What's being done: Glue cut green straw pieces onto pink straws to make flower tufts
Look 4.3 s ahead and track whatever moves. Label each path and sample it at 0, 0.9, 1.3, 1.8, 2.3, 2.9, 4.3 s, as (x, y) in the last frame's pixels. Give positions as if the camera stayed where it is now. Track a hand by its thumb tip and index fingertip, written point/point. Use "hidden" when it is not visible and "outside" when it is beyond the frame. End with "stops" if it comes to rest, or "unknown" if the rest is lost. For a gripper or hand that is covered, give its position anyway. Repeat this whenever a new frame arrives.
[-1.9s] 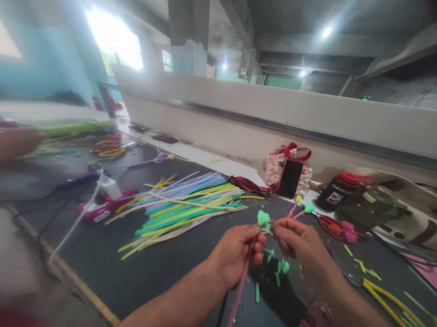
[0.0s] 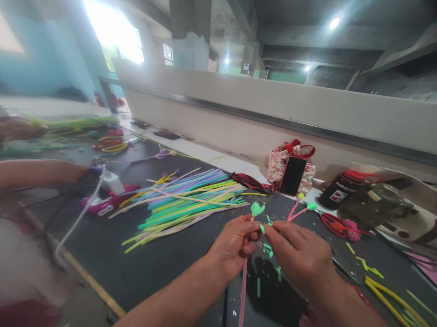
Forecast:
pink stem with green tuft: (245, 259) (247, 261) (247, 260) (249, 275) (251, 269) (249, 282) (243, 293)
short green straw piece: (262, 229) (267, 232) (267, 228) (289, 241) (294, 237) (296, 253) (286, 254)
left hand: (264, 228)/(258, 224) (268, 226)/(258, 222) (268, 226)/(259, 225) (273, 238)/(268, 242) (276, 238)/(275, 249) (277, 249)/(278, 258) (279, 264)/(283, 278)
right hand: (274, 237)/(264, 230) (267, 234)/(273, 247) (269, 228)/(272, 241) (299, 239)/(298, 246) (303, 240)/(306, 250) (305, 252)/(306, 261) (291, 253)/(297, 261)

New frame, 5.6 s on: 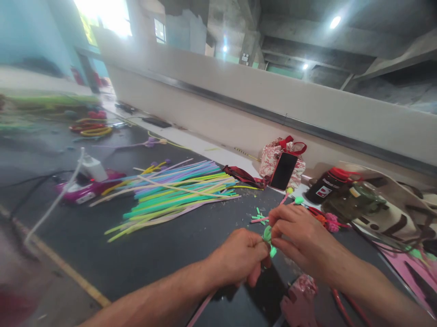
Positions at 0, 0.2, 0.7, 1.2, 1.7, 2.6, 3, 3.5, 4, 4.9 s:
pink stem with green tuft: (231, 277) (230, 279) (235, 267) (261, 258) (263, 259) (264, 261) (253, 263) (247, 267) (247, 263) (260, 249)
left hand: (264, 255)/(270, 271) (262, 254)/(267, 268) (267, 238)/(271, 259) (280, 248)/(266, 274) (276, 253)/(257, 272) (270, 254)/(269, 283) (269, 246)/(268, 280) (269, 250)/(271, 280) (274, 242)/(271, 248) (269, 230)/(270, 237)
right hand: (275, 237)/(276, 245) (273, 238)/(274, 244) (297, 220)/(286, 215) (273, 254)/(265, 231) (271, 255)/(265, 246) (273, 261)/(269, 248) (271, 271)/(259, 225) (273, 266)/(261, 235) (270, 252)/(262, 228) (274, 258)/(264, 248)

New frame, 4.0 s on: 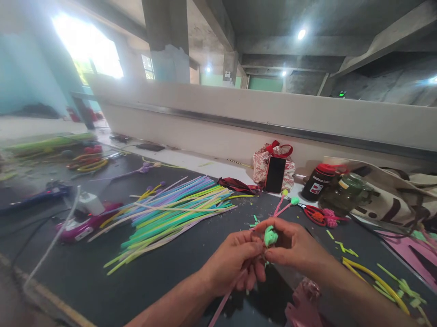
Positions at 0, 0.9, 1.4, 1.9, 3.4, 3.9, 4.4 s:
pink stem with green tuft: (242, 272) (254, 257) (257, 261) (248, 262) (240, 267) (236, 261) (231, 273)
left hand: (266, 247)/(265, 253) (258, 236)/(262, 242) (263, 240)/(265, 252) (261, 238)/(258, 249) (252, 240)/(251, 245) (254, 234)/(249, 236) (262, 240)/(254, 241)
right hand: (264, 258)/(254, 235) (268, 263)/(259, 255) (248, 271)/(244, 282) (243, 272)/(244, 281) (255, 235)/(255, 247) (263, 244)/(257, 246) (309, 287)/(302, 294)

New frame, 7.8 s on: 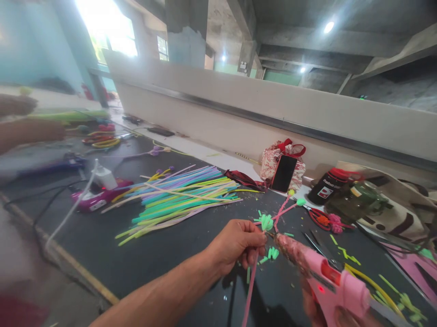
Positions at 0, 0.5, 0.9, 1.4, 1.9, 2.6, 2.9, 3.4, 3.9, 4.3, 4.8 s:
pink stem with green tuft: (254, 265) (246, 266) (240, 265) (243, 260) (252, 253) (242, 251) (243, 250) (245, 249) (245, 246) (234, 253) (230, 266)
short green straw piece: hidden hidden hidden hidden (262, 219) (262, 230) (261, 229) (263, 228) (261, 227) (268, 232) (267, 236)
left hand: (269, 240)/(263, 246) (263, 227)/(257, 234) (260, 222)/(255, 230) (260, 221)/(253, 229) (263, 222)/(255, 226) (259, 223)/(251, 223) (261, 223)/(251, 223) (263, 223)/(252, 223) (262, 222)/(251, 223) (263, 229)/(254, 228) (265, 239)/(260, 238)

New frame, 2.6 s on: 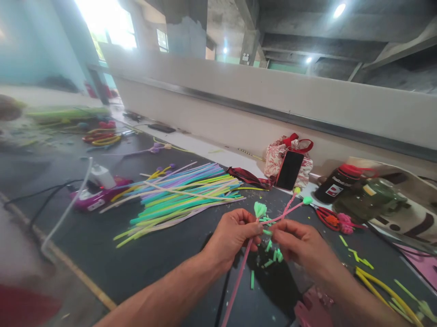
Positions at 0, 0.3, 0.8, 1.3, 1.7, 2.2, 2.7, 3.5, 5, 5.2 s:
pink stem with green tuft: (246, 256) (246, 255) (249, 254) (249, 251) (237, 259) (232, 272) stops
short green straw piece: (267, 233) (266, 232) (268, 231) (266, 230) (273, 236) (273, 240) (275, 240) (271, 236) hidden hidden
left hand: (264, 226)/(255, 226) (266, 226)/(256, 225) (269, 226)/(256, 226) (267, 225)/(255, 225) (269, 232)/(259, 231) (271, 243)/(265, 242) (275, 246)/(268, 244) (268, 242)/(265, 239) (267, 242)/(268, 247) (267, 242)/(268, 248)
right hand: (270, 233)/(269, 239) (267, 232)/(269, 239) (269, 230)/(267, 240) (266, 229)/(266, 240) (278, 237)/(281, 245) (282, 239)/(287, 250) (282, 240)/(285, 248) (278, 236)/(277, 239) (281, 232)/(280, 239) (283, 234)/(280, 240)

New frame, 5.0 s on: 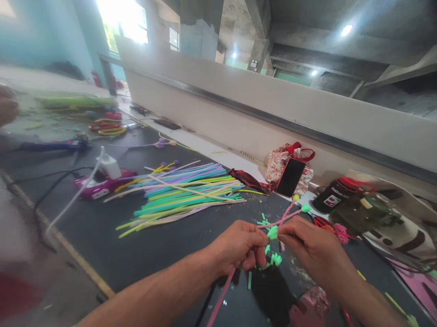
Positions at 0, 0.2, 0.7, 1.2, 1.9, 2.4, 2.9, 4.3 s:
pink stem with green tuft: (236, 267) (235, 268) (235, 268) (236, 267) (235, 268) (236, 269) (236, 267) (248, 256)
left hand: (268, 244)/(268, 249) (268, 245)/(268, 250) (270, 246)/(270, 252) (272, 245)/(269, 249) (271, 244)/(269, 250) (269, 249)/(269, 253) (271, 245)/(270, 254) (274, 236)/(273, 248)
right hand: (282, 236)/(280, 243) (284, 237)/(281, 244) (280, 237)/(279, 244) (281, 239)/(282, 248) (282, 241)/(285, 250) (282, 240)/(286, 250) (282, 241)/(288, 254) (275, 256)/(267, 215)

